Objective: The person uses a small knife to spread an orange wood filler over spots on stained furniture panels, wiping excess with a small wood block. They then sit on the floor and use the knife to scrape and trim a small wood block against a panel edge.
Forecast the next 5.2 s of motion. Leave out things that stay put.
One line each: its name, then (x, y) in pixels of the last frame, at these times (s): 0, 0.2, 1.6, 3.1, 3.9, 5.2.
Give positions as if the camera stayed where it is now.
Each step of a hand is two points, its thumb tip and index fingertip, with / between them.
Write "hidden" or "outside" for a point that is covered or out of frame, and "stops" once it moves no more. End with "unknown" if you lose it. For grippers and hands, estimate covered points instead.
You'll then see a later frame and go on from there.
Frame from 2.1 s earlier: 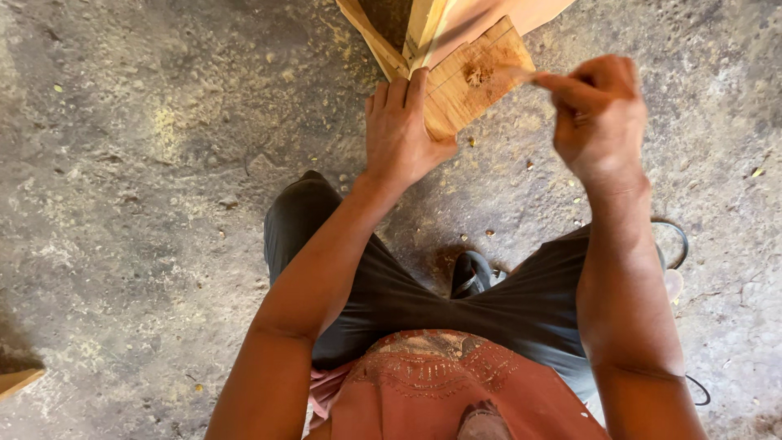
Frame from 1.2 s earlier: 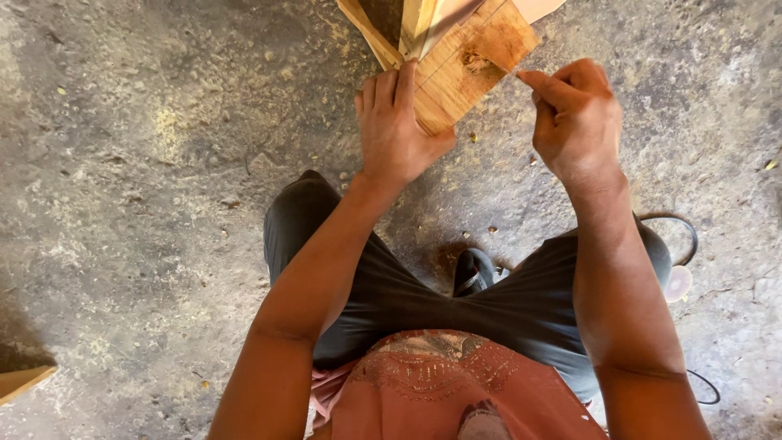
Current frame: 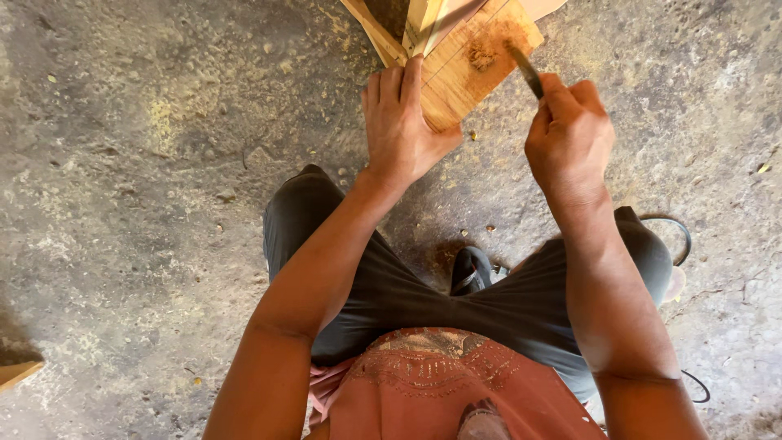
small knife with dark handle: (534, 81) (526, 87) (539, 77) (513, 89) (549, 72) (526, 78)
right hand: (549, 96)/(541, 79) (539, 100)/(528, 85) (545, 86)/(534, 77) (522, 98)/(509, 89) (559, 78)/(544, 68) (537, 85)/(527, 74)

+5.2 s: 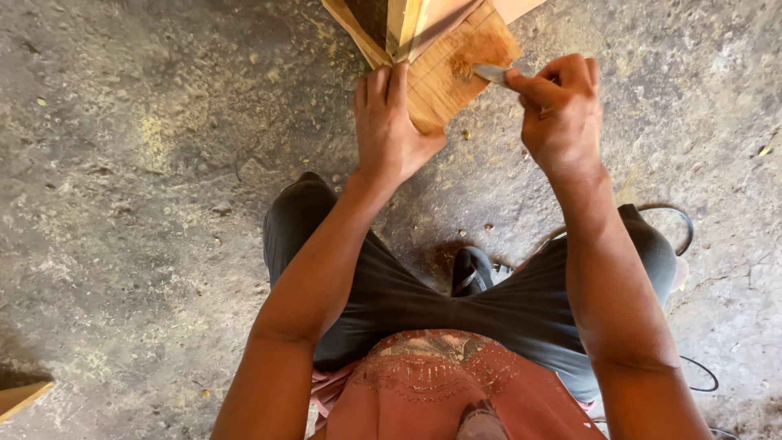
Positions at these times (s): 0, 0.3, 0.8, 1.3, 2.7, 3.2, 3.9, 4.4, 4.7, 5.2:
small wood block with orange filler: (457, 67) (457, 66) (466, 65) (424, 145) (428, 166) stops
small knife with dark handle: (511, 79) (511, 86) (506, 109) (536, 59) outside outside outside outside outside outside
left hand: (434, 128)/(399, 59) (430, 126)/(398, 60) (439, 124)/(403, 63) (413, 174)/(392, 129) outside outside outside outside outside outside
right hand: (522, 86)/(512, 76) (534, 95)/(516, 87) (522, 102)/(509, 99) (553, 67)/(545, 55) outside outside outside outside outside outside

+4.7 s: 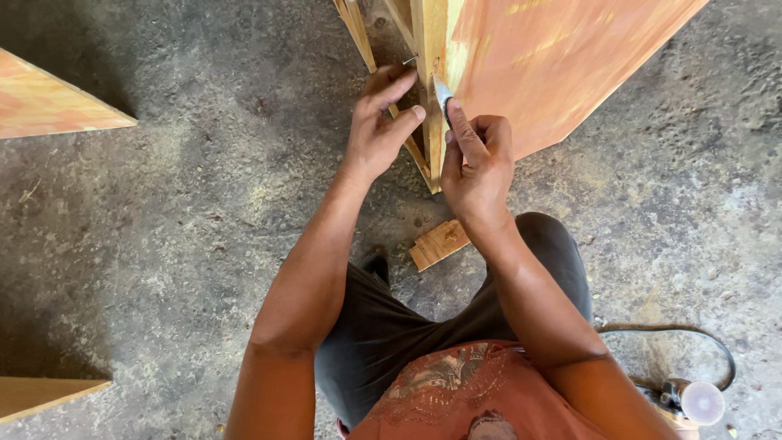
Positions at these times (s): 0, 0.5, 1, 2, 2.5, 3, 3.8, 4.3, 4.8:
small wood block with orange filler: (442, 242) (442, 242) (442, 242) (456, 237) (521, 158) (511, 158) (520, 161) (503, 168) (494, 235)
small knife with dark handle: (448, 110) (460, 113) (462, 111) (607, 189) (689, 157) (643, 223) (609, 217) (612, 222) (541, 247)
left hand: (420, 112)/(416, 73) (421, 104)/(420, 68) (415, 103)/(416, 70) (448, 263)/(433, 224) (494, 203)/(489, 138) (487, 204)/(472, 141) (493, 207)/(477, 142) (493, 212)/(470, 166) (488, 257)/(469, 216)
right hand: (454, 136)/(454, 103) (467, 132)/(463, 100) (467, 132)/(462, 101) (604, 200)/(603, 185) (661, 176)/(664, 160) (620, 235)/(622, 219) (589, 229)/(589, 211) (589, 221)/(596, 210) (531, 245)/(530, 239)

